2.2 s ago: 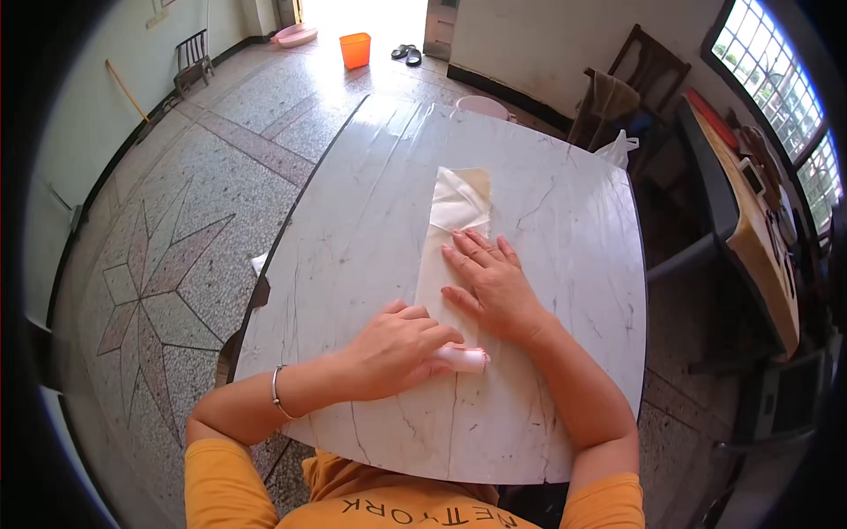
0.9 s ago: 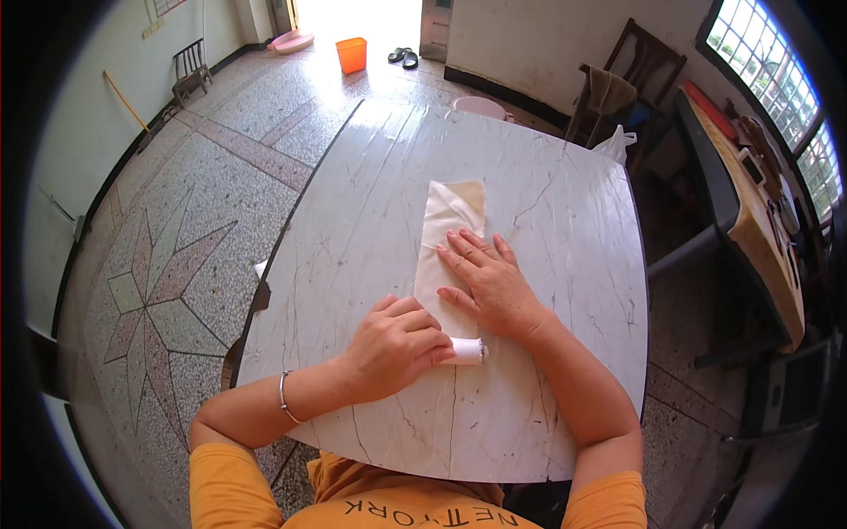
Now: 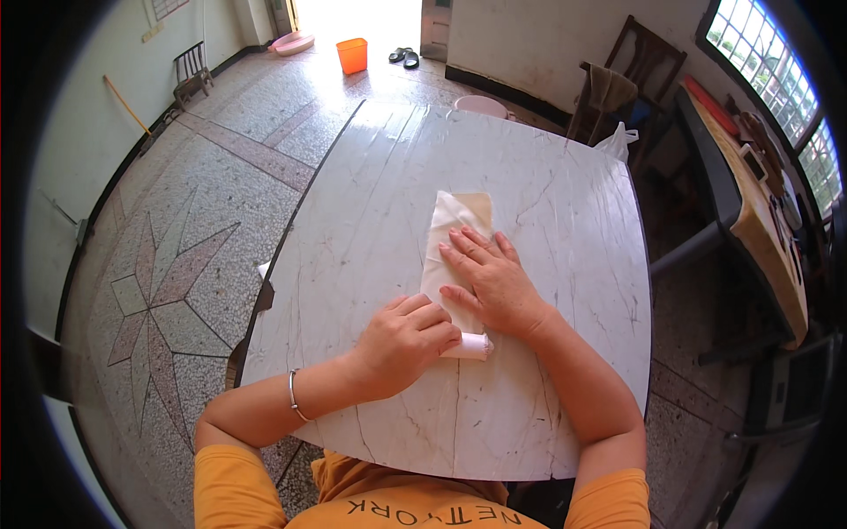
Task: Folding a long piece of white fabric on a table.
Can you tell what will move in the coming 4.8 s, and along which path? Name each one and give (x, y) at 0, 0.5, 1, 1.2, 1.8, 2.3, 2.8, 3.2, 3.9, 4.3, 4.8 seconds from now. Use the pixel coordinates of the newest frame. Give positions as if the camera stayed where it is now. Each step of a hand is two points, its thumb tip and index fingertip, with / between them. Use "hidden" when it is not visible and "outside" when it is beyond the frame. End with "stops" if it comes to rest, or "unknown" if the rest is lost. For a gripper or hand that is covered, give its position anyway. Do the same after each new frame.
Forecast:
white fabric strip: (443, 280) (447, 303) (449, 300) (453, 314) (460, 321) (466, 335) (464, 340) (456, 332) (454, 327) (462, 320) (434, 296)
left hand: (451, 346)/(446, 336) (444, 365)/(446, 348) (446, 354)/(454, 336) (444, 359)/(451, 342) (450, 360)/(448, 342) (454, 353)/(453, 333) (446, 366)/(446, 343) (440, 344)/(440, 329) (433, 328)/(444, 311) (442, 331)/(453, 309) (416, 273)/(439, 270)

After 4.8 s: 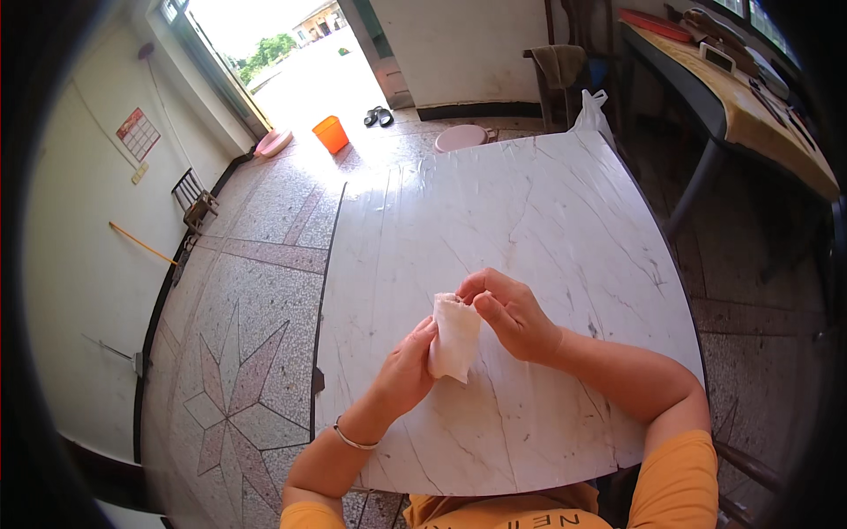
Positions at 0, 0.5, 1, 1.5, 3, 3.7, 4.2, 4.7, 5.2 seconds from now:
white fabric strip: (454, 336) (442, 320) (439, 321) (449, 322) (465, 338) (465, 323) (463, 337) (477, 337) (454, 342)
left hand: (434, 322)/(457, 311) (444, 328)/(443, 300) (441, 339)/(444, 300) (455, 349)/(449, 304) (473, 343)/(468, 302) (470, 345)/(462, 326) (471, 359)/(484, 356) (467, 343)/(488, 342) (461, 346)/(461, 342)
right hand: (475, 300)/(457, 294) (452, 315)/(462, 311) (451, 339)/(452, 335) (463, 317)/(467, 319) (463, 348)/(450, 317) (464, 334)/(461, 314) (467, 339)/(453, 320) (466, 320)/(469, 321) (450, 316)/(451, 328)

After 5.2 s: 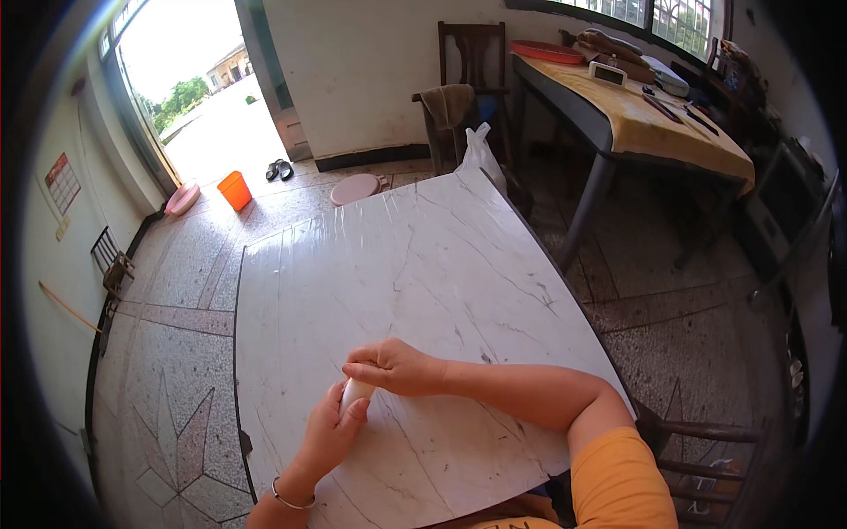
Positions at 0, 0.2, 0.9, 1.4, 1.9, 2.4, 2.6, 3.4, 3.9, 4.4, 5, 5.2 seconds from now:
white fabric strip: (356, 393) (353, 400) (316, 387) (319, 376) (575, 226) (522, 342) (525, 364) (530, 357) hidden hidden hidden hidden
left hand: (362, 396)/(364, 391) (344, 387)/(365, 395) (302, 375)/(318, 386) (301, 371)/(315, 377) (441, 359)/(439, 334) (464, 374)/(461, 332) (461, 377)/(461, 334) (465, 384)/(461, 340) (492, 381)/(494, 337) (258, 366)/(234, 329) (328, 525)/(322, 521) (326, 510)/(314, 512)
right hand: (345, 370)/(351, 380) (342, 371)/(352, 381) (317, 369)/(316, 362) (324, 346)/(322, 343) (579, 229)/(581, 224) (532, 344)/(528, 342) (531, 361)/(525, 362) (530, 361)/(537, 353) (541, 358)/(538, 356) (573, 209)/(566, 201) (299, 352)/(289, 344) (305, 369)/(299, 362)

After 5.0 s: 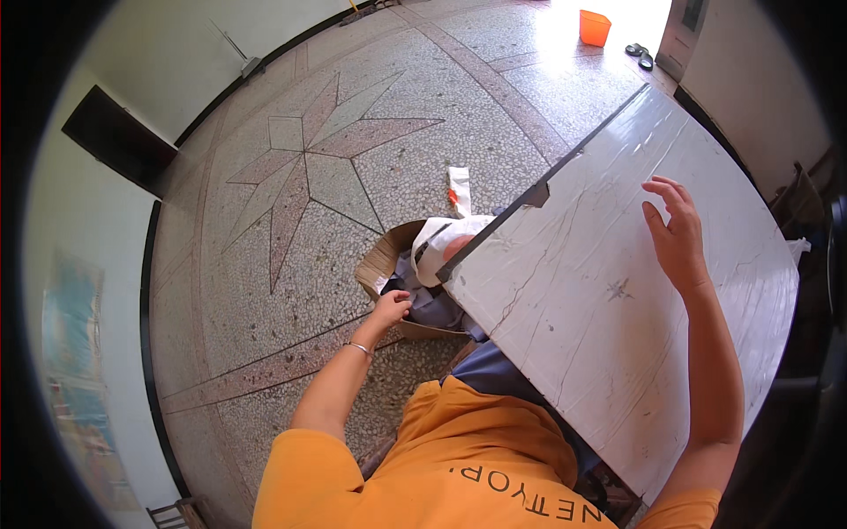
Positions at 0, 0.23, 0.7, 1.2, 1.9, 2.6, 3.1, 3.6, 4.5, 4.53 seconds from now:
white fabric strip with orange print: (443, 247) (443, 247) (448, 243) (524, 122) (690, 140) (673, 195) (710, 233) (734, 247) (723, 263) (723, 265)
left hand: (413, 302)/(410, 293) (423, 290)/(411, 278) (430, 244)/(434, 248) (516, 47)/(536, 50) (710, 179)/(704, 159) (623, 66)/(604, 65) (693, 108)/(673, 108) (657, 205)/(648, 197) (550, 328)/(548, 369) (551, 322)/(554, 364)
right hand: (653, 205)/(650, 189) (637, 218)/(636, 206) (647, 227)/(646, 214) (627, 225)/(629, 206) (697, 196)/(675, 176) (703, 192)/(689, 191) (738, 222)/(724, 218) (758, 234)/(747, 221) (767, 221)/(769, 227) (763, 222)/(771, 230)

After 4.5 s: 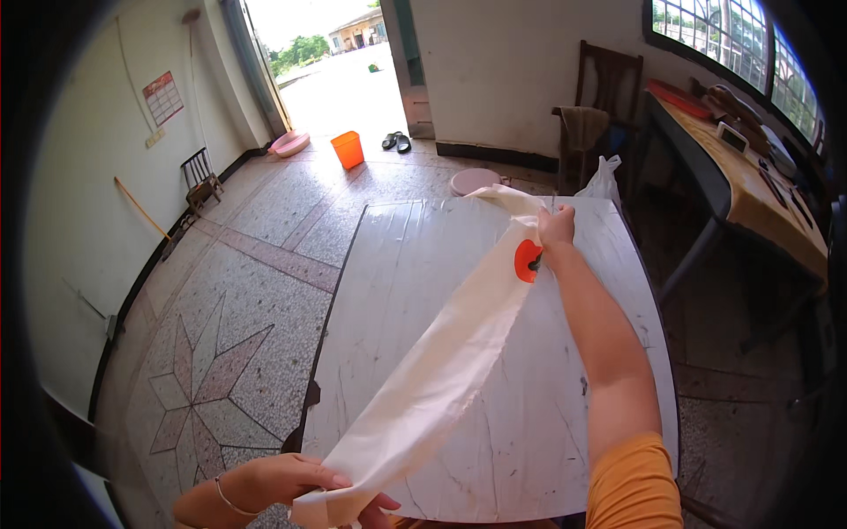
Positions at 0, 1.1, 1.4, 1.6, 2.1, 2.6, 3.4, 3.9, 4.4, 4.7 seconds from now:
white fabric strip with orange print: (474, 320) (435, 337) (445, 331) (448, 325) (441, 315) (456, 306) (480, 306) stops
left hand: (340, 487)/(379, 501) (387, 427)/(405, 409) (384, 427)/(402, 410) (370, 399)/(377, 378) (411, 449)/(434, 418) (436, 444)/(439, 440) (479, 438)/(482, 434) (476, 441)/(484, 436) (469, 429)/(487, 401) (469, 427)/(487, 396)
right hand: (525, 209)/(541, 203) (435, 315)/(451, 273) (442, 287)/(454, 252) (455, 267)/(465, 234) (436, 333)/(434, 298) (465, 344)/(460, 309) (512, 348)/(522, 306) (520, 373)/(527, 332) (513, 432)/(502, 412) (509, 425)/(506, 409)

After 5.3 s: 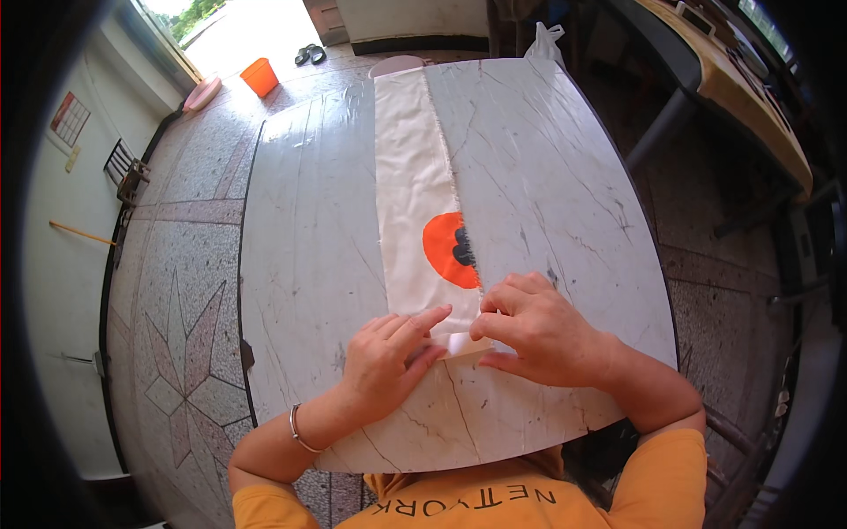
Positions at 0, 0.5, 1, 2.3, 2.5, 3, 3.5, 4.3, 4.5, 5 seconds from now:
left hand: (437, 351)/(446, 310) (437, 350)/(446, 312) (436, 370)/(455, 351) (414, 362)/(422, 349) (420, 366)/(426, 356) (426, 342)/(416, 335) (425, 340)/(411, 330) (415, 359)/(418, 349) (414, 346)/(414, 341) (418, 349)/(419, 338)
right hand: (486, 359)/(481, 338) (486, 363)/(490, 340) (491, 362)/(488, 343) (492, 356)/(492, 345) (489, 353)/(492, 344) (487, 337)/(496, 331) stops

